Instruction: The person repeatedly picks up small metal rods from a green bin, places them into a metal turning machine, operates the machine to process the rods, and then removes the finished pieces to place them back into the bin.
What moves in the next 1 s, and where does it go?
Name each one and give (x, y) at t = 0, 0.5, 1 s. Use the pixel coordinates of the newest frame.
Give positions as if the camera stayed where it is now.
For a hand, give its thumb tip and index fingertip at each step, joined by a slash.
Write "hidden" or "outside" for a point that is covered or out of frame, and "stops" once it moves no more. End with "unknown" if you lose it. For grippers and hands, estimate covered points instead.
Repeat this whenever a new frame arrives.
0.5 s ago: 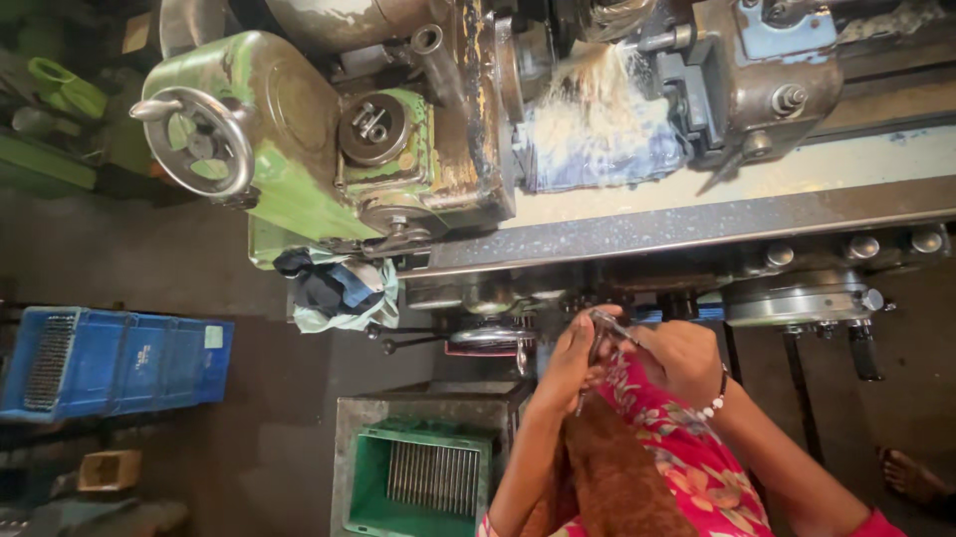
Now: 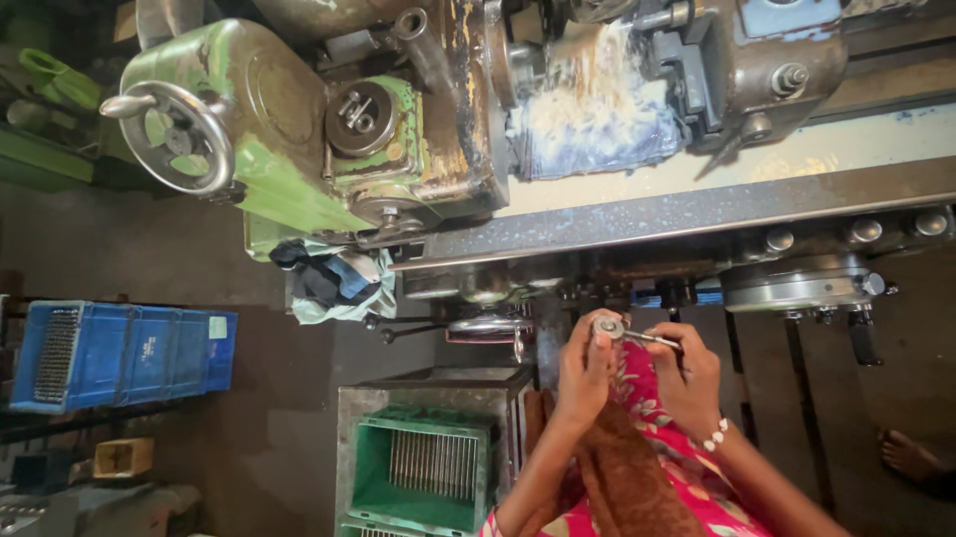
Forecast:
small metal rod: (581, 369) (589, 357) (596, 344)
round metal clamp collar: (606, 327) (648, 359) (595, 269)
slim metal tightening key: (651, 339) (664, 354) (631, 273)
left hand: (607, 331)/(617, 320) (657, 372)/(644, 339) (614, 269)/(606, 288)
right hand: (653, 342)/(652, 336) (672, 336)/(673, 368) (635, 288)/(643, 269)

